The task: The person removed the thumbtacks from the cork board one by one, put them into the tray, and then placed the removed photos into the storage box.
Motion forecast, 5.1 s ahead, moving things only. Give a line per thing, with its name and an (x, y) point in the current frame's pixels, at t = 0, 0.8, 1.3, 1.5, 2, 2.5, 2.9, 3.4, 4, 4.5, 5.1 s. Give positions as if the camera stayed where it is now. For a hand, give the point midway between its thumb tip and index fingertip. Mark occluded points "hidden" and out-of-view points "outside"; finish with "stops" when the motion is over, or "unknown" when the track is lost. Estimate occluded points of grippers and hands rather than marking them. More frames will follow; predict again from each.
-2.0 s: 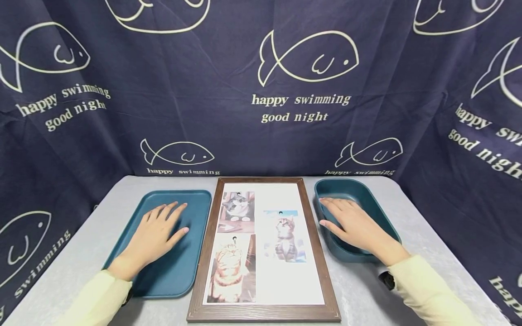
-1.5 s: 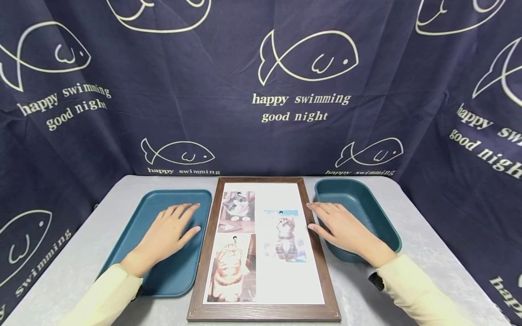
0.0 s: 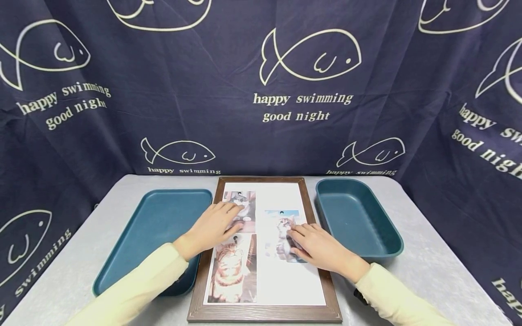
left hand: (247, 217) (269, 215) (279, 214) (281, 213) (287, 213) stops

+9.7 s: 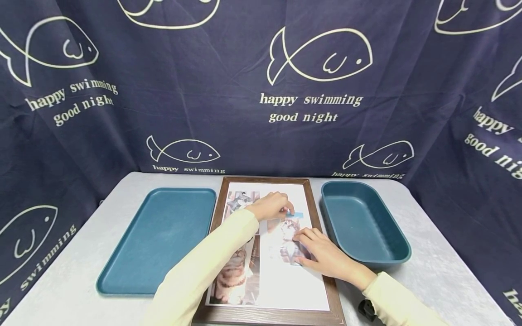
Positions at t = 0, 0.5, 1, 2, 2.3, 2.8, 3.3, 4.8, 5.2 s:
small dark thumbtack: (287, 213) (287, 213) (288, 213) (288, 212) (287, 211) (283, 211) (274, 209) (224, 206) (211, 206)
left hand: (294, 215) (295, 216) (296, 215) (295, 215) (295, 214) (291, 216) (281, 213) (231, 208) (216, 208)

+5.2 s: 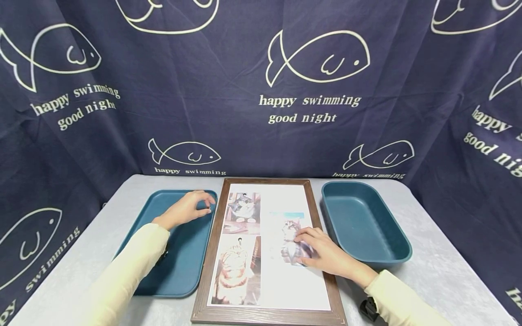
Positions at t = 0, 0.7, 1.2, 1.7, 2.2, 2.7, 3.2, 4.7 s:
small dark thumbtack: (211, 206) (203, 213) (203, 213) (203, 214) hidden hidden hidden (200, 215)
left hand: (216, 208) (208, 213) (207, 215) (207, 215) (214, 209) (229, 208) (252, 215) (281, 217)

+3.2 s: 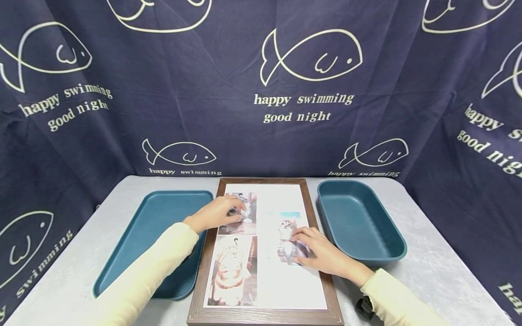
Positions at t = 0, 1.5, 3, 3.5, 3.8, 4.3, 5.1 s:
left hand: (248, 215) (277, 217) stops
right hand: (297, 252) (297, 252) (296, 251) (301, 242) (306, 235) (321, 226) (351, 219)

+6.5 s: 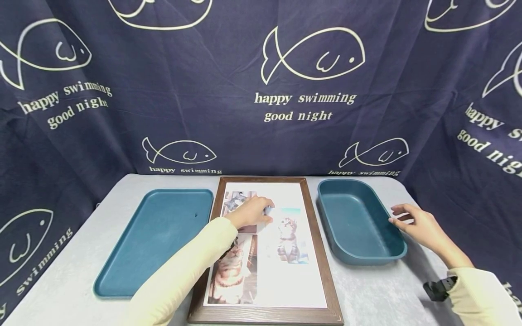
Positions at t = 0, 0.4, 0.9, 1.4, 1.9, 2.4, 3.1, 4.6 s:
kitten photo with blue background: (287, 235) (287, 235) (287, 235) (288, 233) (289, 230) (291, 227) (294, 220) (332, 206)
left hand: (278, 214) (278, 214) (279, 213) (281, 209) (281, 205) (284, 202) (288, 192) (322, 179)

